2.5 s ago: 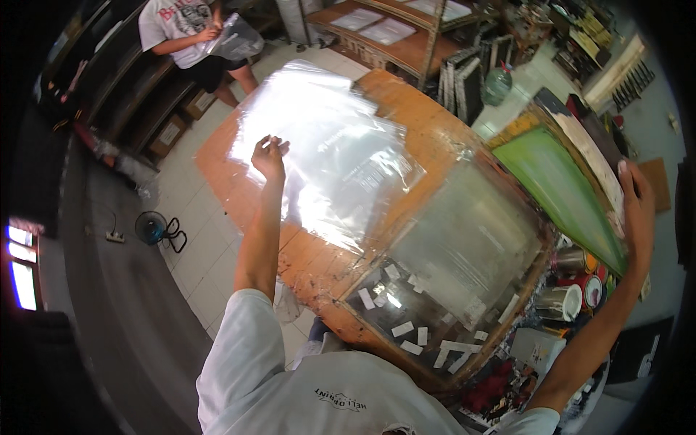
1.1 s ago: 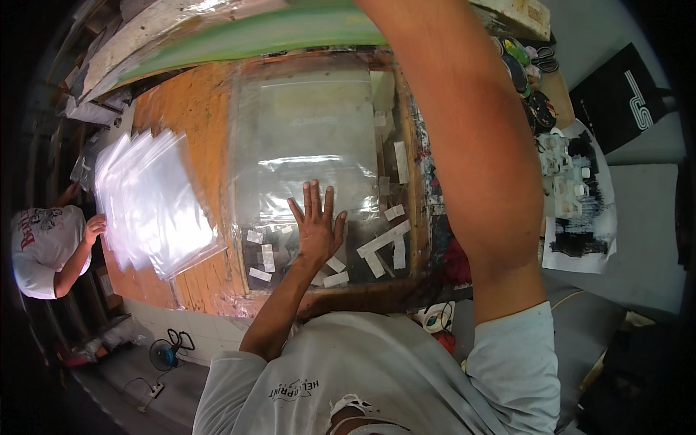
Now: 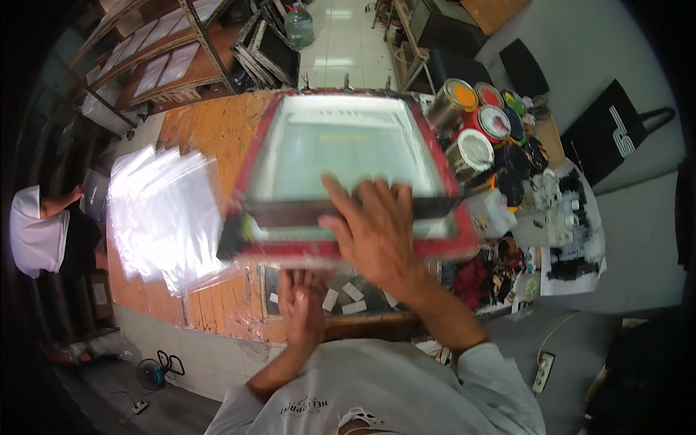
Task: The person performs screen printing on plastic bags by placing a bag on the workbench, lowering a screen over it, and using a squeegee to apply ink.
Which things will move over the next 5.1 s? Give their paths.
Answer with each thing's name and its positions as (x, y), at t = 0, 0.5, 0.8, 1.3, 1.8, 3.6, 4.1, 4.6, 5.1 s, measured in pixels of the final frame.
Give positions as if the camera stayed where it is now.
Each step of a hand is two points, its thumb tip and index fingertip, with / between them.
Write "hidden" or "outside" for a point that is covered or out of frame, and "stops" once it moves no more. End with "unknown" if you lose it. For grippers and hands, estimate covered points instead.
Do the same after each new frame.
red-framed printing screen: (348, 174) (339, 186) (338, 186) (342, 187) (343, 186) hidden hidden (340, 61) (333, 71)
dark squeegee: (348, 210) (342, 112) (347, 156) (348, 249) (344, 177) hidden hidden outside (326, 7)
clear plastic zip bag: hidden hidden hidden hidden hidden (339, 203) (253, 190) (162, 186) hidden
clear plastic zip bag: hidden hidden hidden hidden hidden hidden hidden (215, 258) (228, 234)
left hand: (312, 285)/(305, 255) (310, 284)/(318, 283) (314, 285)/(318, 284) (313, 276)/(319, 270) (311, 280)/(317, 275) (291, 122)/(288, 121) (167, 199)/(165, 200) (187, 262)/(166, 262) (290, 238)/(275, 219)
right hand: (333, 212)/(332, 173) (345, 121)/(326, 102) (348, 160)/(331, 139) (348, 253)/(329, 230) (341, 180)/(326, 158) unknown

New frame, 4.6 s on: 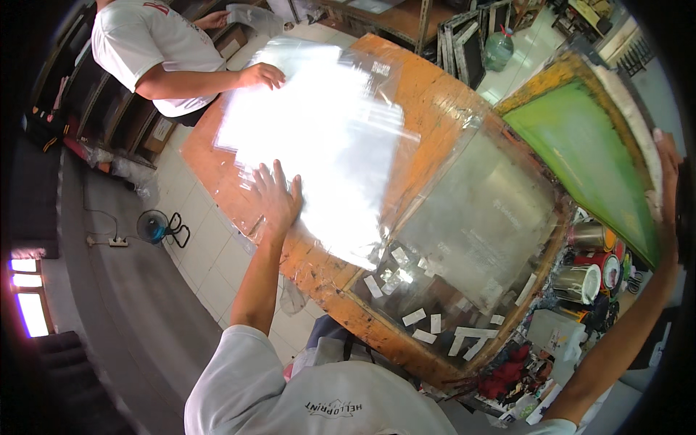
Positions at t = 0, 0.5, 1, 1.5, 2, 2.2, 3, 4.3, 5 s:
red-framed printing screen: (587, 152) (596, 168) (626, 206) (618, 210) (612, 210) (610, 208) (515, 241) (489, 229) (593, 230)
dark squeegee: (652, 125) (625, 123) hidden hidden hidden hidden (486, 287) (501, 223) (613, 202)
clear plastic zip bag: (326, 196) (367, 191) (502, 231) (502, 236) (502, 241) (503, 240) hidden hidden (565, 275)
left hand: (297, 178)/(273, 161) (416, 237)/(416, 210) (495, 269)/(506, 243) unknown
right hand: (655, 136)/(649, 133) (641, 146)/(645, 140) (659, 153)/(646, 172) (663, 153)/(647, 162) (662, 162)/(647, 166) (648, 164)/(633, 176) (468, 288)/(491, 262) (493, 228)/(503, 195) (608, 199)/(618, 185)

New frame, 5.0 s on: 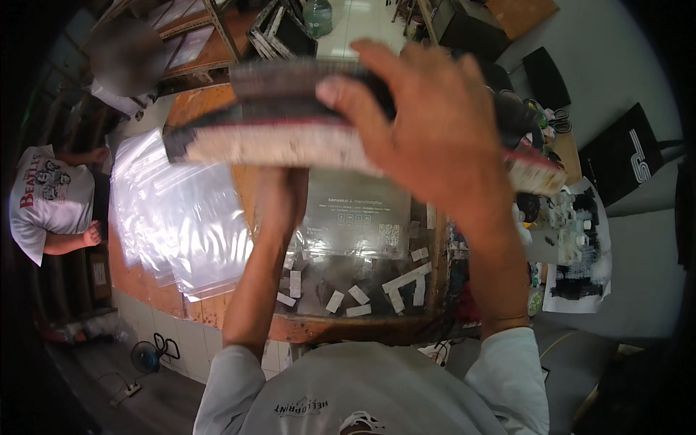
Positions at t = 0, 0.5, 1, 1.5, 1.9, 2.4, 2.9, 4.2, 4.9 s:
red-framed printing screen: (359, 136) (360, 45) (352, 61) (348, 61) (399, 70) (388, 79) (371, 82) (356, 183) (356, 182)
dark squeegee: (364, 87) (360, 23) outside outside hidden hidden hidden (363, 184) (357, 236)
clear plastic zip bag: (353, 207) (353, 180) (195, 197) hidden hidden hidden hidden hidden hidden
clear plastic zip bag: hidden hidden hidden (282, 199) (356, 180) (356, 184) (346, 186) hidden hidden
left hand: (289, 154)/(298, 135) (317, 120)/(316, 116) (150, 210)/(147, 210) (339, 218)/(331, 195) (391, 218)/(385, 188) (368, 253)/(355, 227) (370, 249)/(359, 224) (315, 282)/(324, 281) (317, 272)/(322, 268)
right hand: (334, 96)/(370, 62) outside outside outside outside/(391, 14) outside/(380, 6) outside (366, 192)/(347, 166) (355, 239)/(340, 215)

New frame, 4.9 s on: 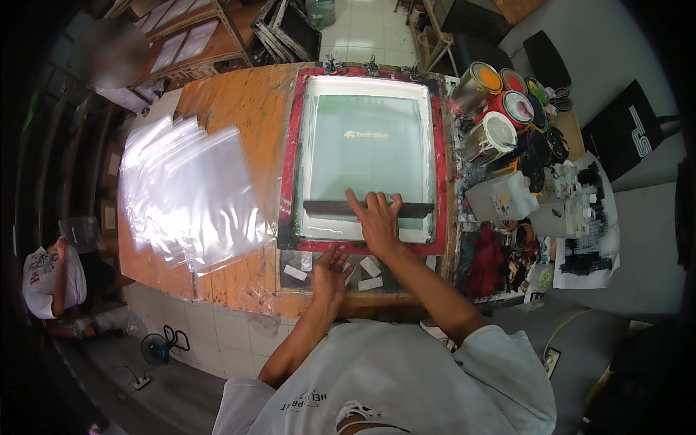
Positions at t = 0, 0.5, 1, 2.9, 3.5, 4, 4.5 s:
red-framed printing screen: (365, 158) (362, 161) (371, 160) (372, 31) (393, 41) (391, 52) (382, 53)
dark squeegee: (368, 209) (368, 104) (375, 214) outside hidden hidden hidden
clear plastic zip bag: hidden hidden hidden (224, 205) (362, 159) (366, 164) hidden
left hand: (329, 246)/(333, 244) (328, 253)/(330, 256) (321, 247)/(323, 247) (197, 215)/(180, 210) (401, 195)/(400, 167) (377, 228)/(362, 203) unknown
right hand: (365, 212)/(350, 187) (360, 112)/(350, 85) (363, 217)/(351, 186) outside outside outside outside

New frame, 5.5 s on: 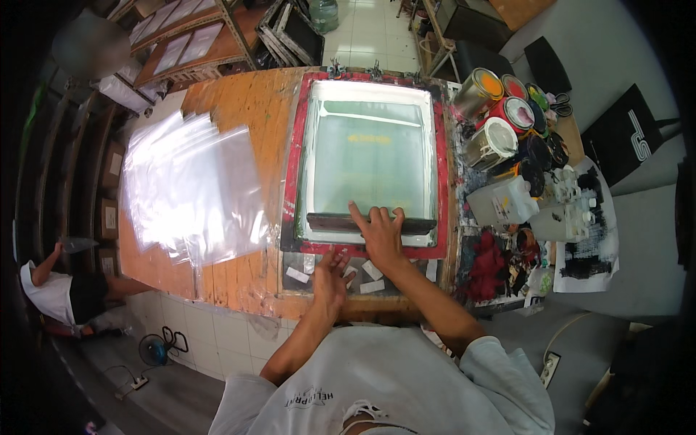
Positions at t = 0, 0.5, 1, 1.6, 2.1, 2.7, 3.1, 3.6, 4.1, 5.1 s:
red-framed printing screen: (368, 163) (368, 167) (368, 158) (373, 66) (374, 25) (365, 46) (361, 43) (411, 49) (399, 60) (368, 161)
dark squeegee: (371, 224) (372, 115) (376, 212) (386, 27) (377, 1) outside outside hidden hidden (385, 141)
clear plastic zip bag: hidden hidden hidden (373, 135) (369, 150) (190, 180) hidden hidden hidden hidden
clear plastic zip bag: hidden hidden hidden hidden hidden hidden (316, 173) (366, 163) (364, 165) hidden
left hand: (330, 247)/(335, 249) (329, 256)/(335, 257) (331, 254)/(328, 255) (321, 106)/(317, 102) (323, 106)/(322, 107) (158, 214)/(139, 229) (353, 199)/(344, 176) (380, 214)/(368, 187) (381, 231)/(366, 205) (324, 252)/(335, 254)
right hand: (370, 225)/(352, 201) (366, 121)/(356, 94) (372, 215)/(354, 183) (354, 16)/(388, 15) outside outside outside outside/(400, 0) outside/(400, 9) (386, 146)/(372, 130)

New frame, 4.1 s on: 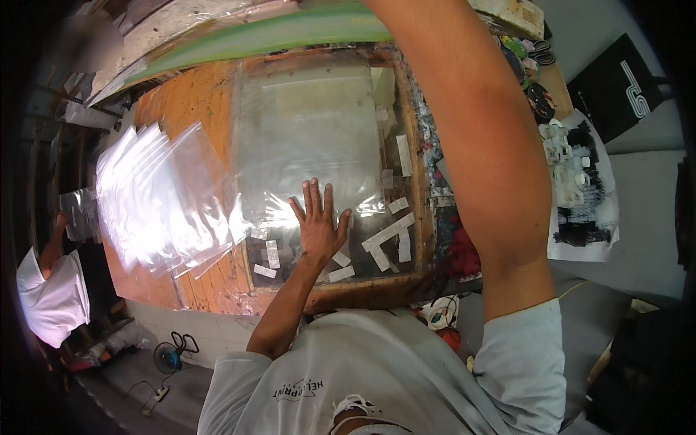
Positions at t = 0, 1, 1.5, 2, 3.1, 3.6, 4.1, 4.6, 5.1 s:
red-framed printing screen: (277, 30) (319, 139) (316, 142) (322, 143) (317, 143) (257, 141) (269, 73) (286, 15) (266, 9)
dark squeegee: hidden (332, 115) (319, 100) (330, 211) (325, 171) (262, 123) (249, 45) outside outside
clear plastic zip bag: (318, 144) hidden hidden hidden hidden (282, 212) (324, 151) (275, 146) (155, 185)
left hand: (346, 211)/(326, 186) (286, 245)/(300, 244) (292, 251)/(302, 248) (295, 239)/(302, 232) (290, 246)/(297, 248) (225, 207)/(229, 180) (271, 91)/(267, 86) (189, 134)/(188, 133) (187, 213)/(171, 212)
right hand: outside (335, 120)/(315, 106) (320, 105)/(301, 91) (330, 215)/(306, 191) (323, 176)/(299, 145) (247, 145)/(260, 77) unknown

